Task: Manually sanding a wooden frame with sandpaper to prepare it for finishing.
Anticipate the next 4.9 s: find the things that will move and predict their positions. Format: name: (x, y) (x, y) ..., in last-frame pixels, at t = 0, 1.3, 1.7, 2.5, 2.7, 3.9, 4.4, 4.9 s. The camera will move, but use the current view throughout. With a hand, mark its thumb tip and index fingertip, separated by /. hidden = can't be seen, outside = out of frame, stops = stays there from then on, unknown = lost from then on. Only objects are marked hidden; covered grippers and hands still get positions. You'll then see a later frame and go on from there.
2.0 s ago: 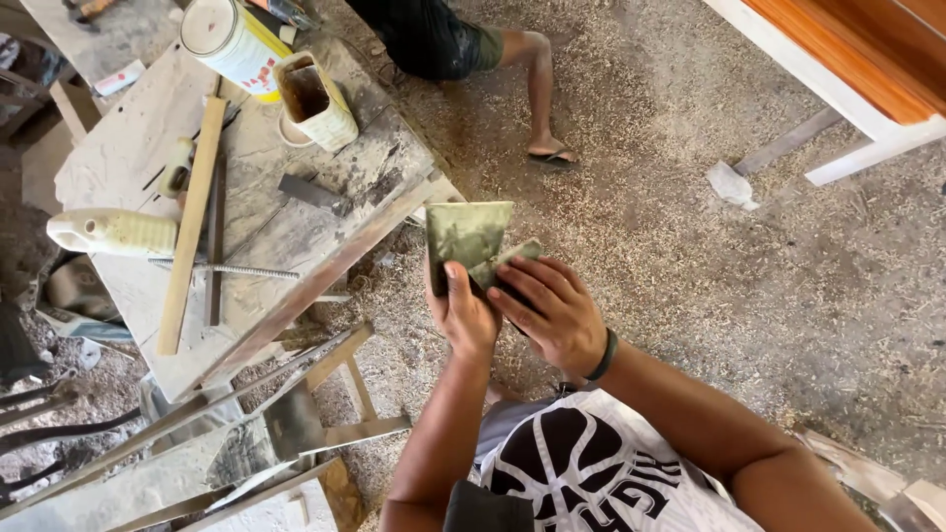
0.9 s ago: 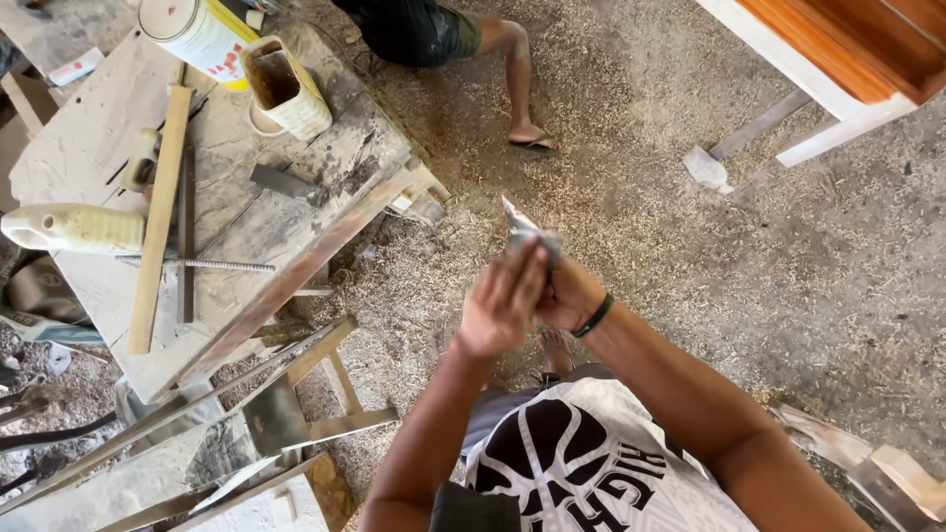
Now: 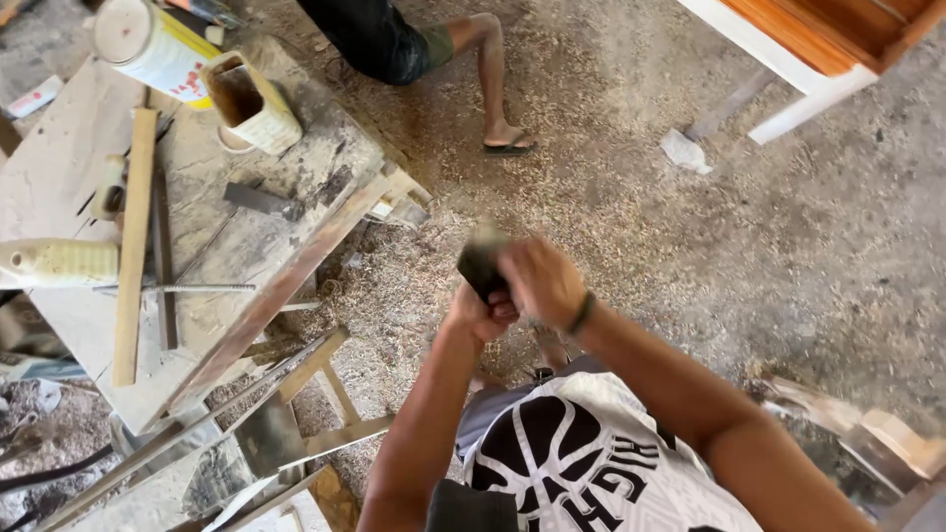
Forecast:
metal putty scraper with black grip: (482, 263) (484, 218) (484, 216) (459, 220) (457, 224) (432, 244) (421, 263) (503, 255)
metal putty scraper with black grip: hidden (507, 251) (472, 242) (457, 254) hidden hidden (484, 199) (488, 226)
left hand: (478, 249)/(496, 271) (416, 213)/(466, 170) (404, 248)/(468, 190) (372, 266)/(440, 198) (381, 278)/(438, 205) (389, 298)/(430, 235) (370, 303)/(397, 255) (510, 287)/(507, 259)
right hand: (516, 256)/(509, 250) (516, 292)/(485, 266) (500, 285)/(470, 247) (481, 287)/(456, 261) (477, 282)/(451, 247) (435, 293)/(428, 261) (495, 222)/(473, 191) (502, 250)/(495, 265)

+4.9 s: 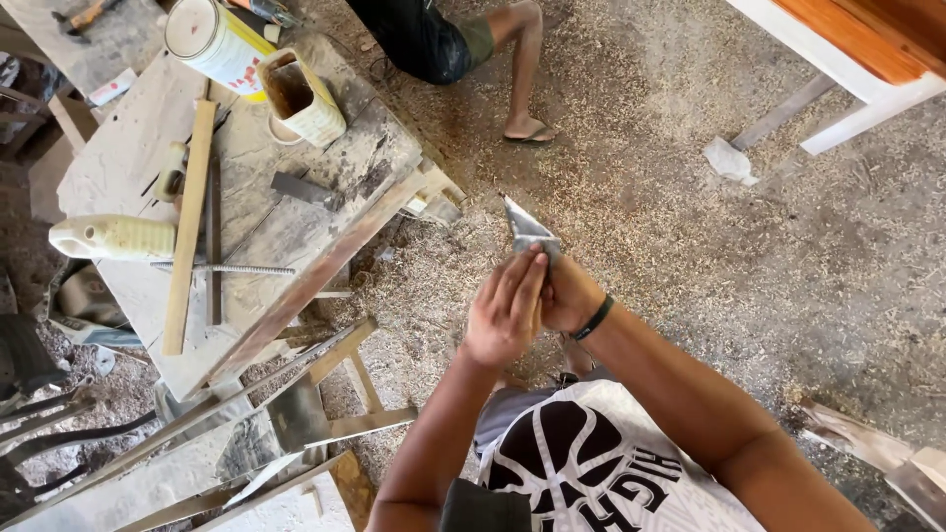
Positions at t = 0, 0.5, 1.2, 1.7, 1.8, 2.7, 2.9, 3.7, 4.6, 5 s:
metal putty scraper with black grip: (535, 248) (505, 252) (472, 257) (432, 236) (453, 255) (454, 250) (474, 238) (298, 252) (213, 238) (235, 190)
metal putty scraper with black grip: (522, 222) (551, 251) (563, 237) (581, 245) (517, 273) (854, 380) (783, 322) (620, 216) (397, 71) outside
left hand: (540, 280)/(539, 251) (481, 239)/(482, 223) (524, 277)/(537, 240) (447, 216)/(468, 233) (477, 230)/(499, 248) (405, 259)/(419, 250) (420, 254)/(423, 244) (340, 269)/(343, 265) (287, 304)/(289, 300) (304, 282)/(292, 288)
right hand: (534, 245)/(526, 260) (548, 262)/(542, 279) (575, 251)/(581, 229) (588, 255)/(595, 240) (543, 297)/(536, 279) (857, 366)/(877, 384) (801, 319)/(786, 333) (628, 206)/(628, 202) (409, 45)/(400, 42) outside

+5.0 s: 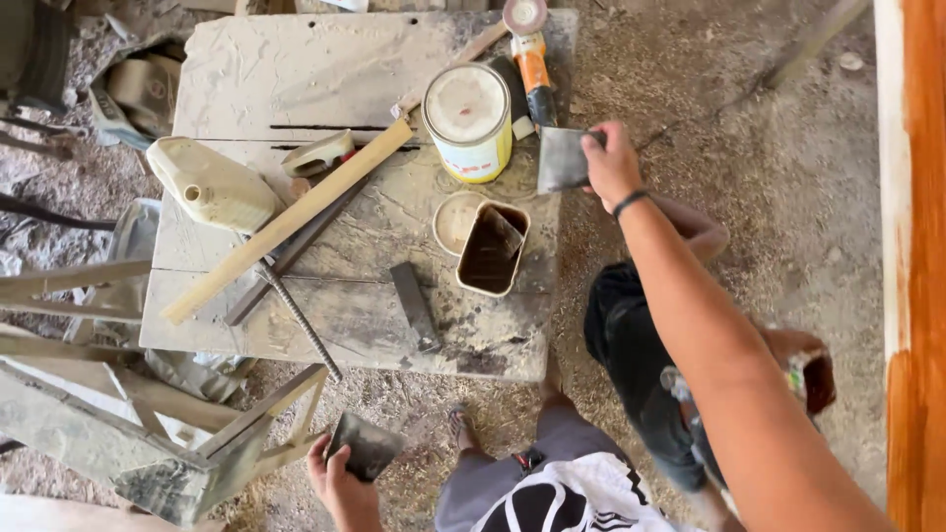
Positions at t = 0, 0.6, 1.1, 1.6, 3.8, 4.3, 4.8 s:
metal putty scraper with black grip: (364, 446) (380, 394) (366, 132) (366, 132) hidden hidden hidden
metal putty scraper with black grip: (566, 158) (534, 122) (507, 112) (495, 115) hidden (477, 349) (561, 462)
closed yellow and white can: (470, 121) (470, 121) (470, 121) (441, 127) hidden hidden hidden
left hand: (342, 450)/(327, 437) (333, 399)/(335, 396) (436, 174)/(386, 142) (440, 165)/(385, 112) unknown
right hand: (588, 139)/(594, 133) (536, 109)/(557, 100) (507, 102)/(509, 80) (496, 115)/(504, 100) unknown

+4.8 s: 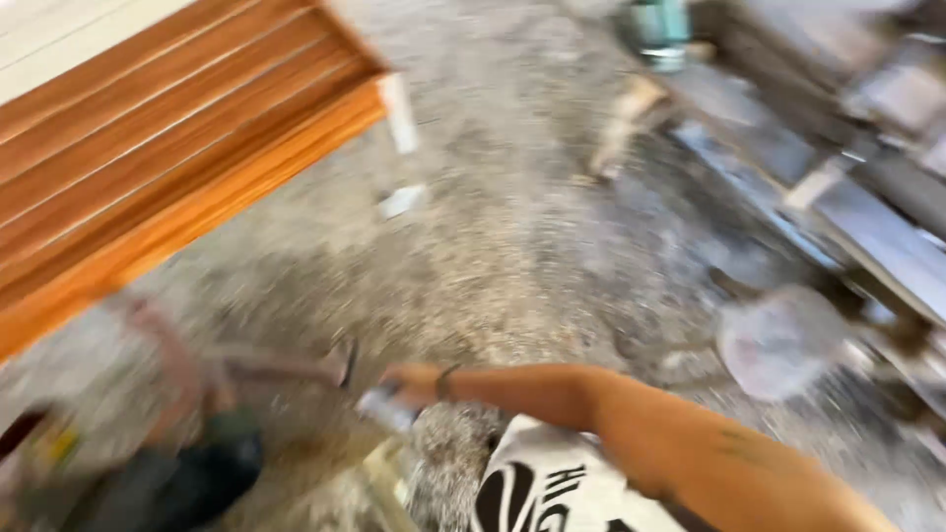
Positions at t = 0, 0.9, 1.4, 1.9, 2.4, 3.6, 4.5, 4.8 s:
metal putty scraper with black grip: hidden outside outside (295, 439) (462, 14) outside outside outside
metal putty scraper with black grip: (386, 405) hidden hidden hidden (458, 104) outside outside outside
left hand: outside/(151, 509) outside outside (317, 436)/(282, 416) (475, 124)/(463, 92) outside outside outside
right hand: (390, 404)/(383, 386) outside outside (322, 413)/(274, 409) (459, 102)/(452, 116) outside outside outside

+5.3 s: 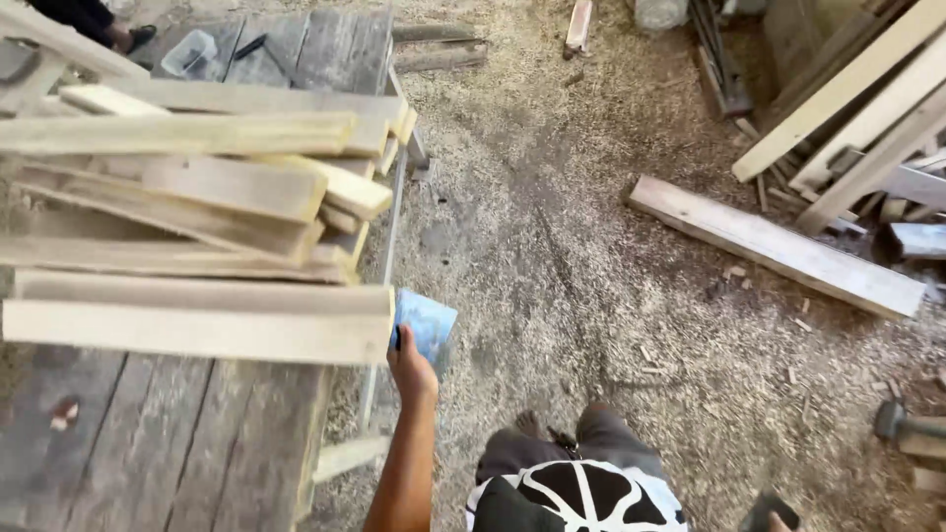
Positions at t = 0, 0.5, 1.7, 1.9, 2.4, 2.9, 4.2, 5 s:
metal putty scraper with black grip: (423, 324) (407, 140) outside outside outside outside outside outside
metal putty scraper with black grip: (768, 450) (703, 233) outside outside outside outside outside outside
left hand: (401, 330)/(408, 323) (391, 137)/(393, 145) outside outside outside outside outside outside

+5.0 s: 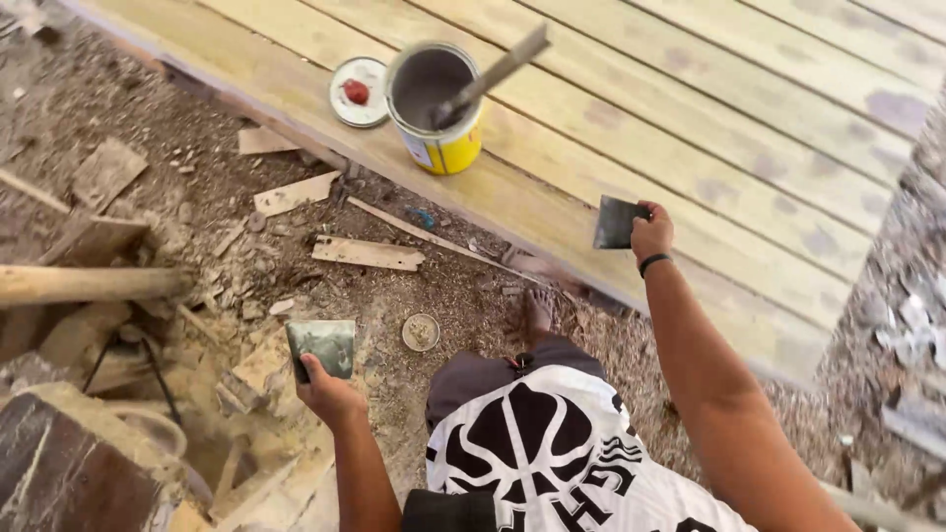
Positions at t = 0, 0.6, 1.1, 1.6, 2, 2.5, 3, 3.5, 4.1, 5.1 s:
metal putty scraper with black grip: (321, 350) (358, 220) (374, 154) (399, 121) (415, 123) (411, 123) (422, 129) (435, 155) (405, 141) (559, 107)
metal putty scraper with black grip: (621, 223) (601, 210) (601, 210) (601, 210) (601, 210) (601, 210) (601, 210) (601, 210) (601, 210) (595, 158)
wooden stirring stick: (492, 75) (499, 81) (499, 72) (545, 25) (515, 24) outside (450, 5) outside (493, 10) (493, 10)
left hand: (301, 356)/(305, 346) (336, 227)/(342, 220) (357, 153)/(374, 156) (387, 115)/(396, 138) (404, 115)/(408, 145) (398, 117)/(403, 145) (415, 124)/(412, 162) (420, 142)/(433, 143) (390, 129)/(398, 127) (544, 131)/(554, 97)
right hand: (637, 214)/(642, 198) (493, 49)/(496, 45) (464, 35)/(472, 30) outside outside outside outside outside (607, 138)/(637, 126) (629, 138)/(617, 123)

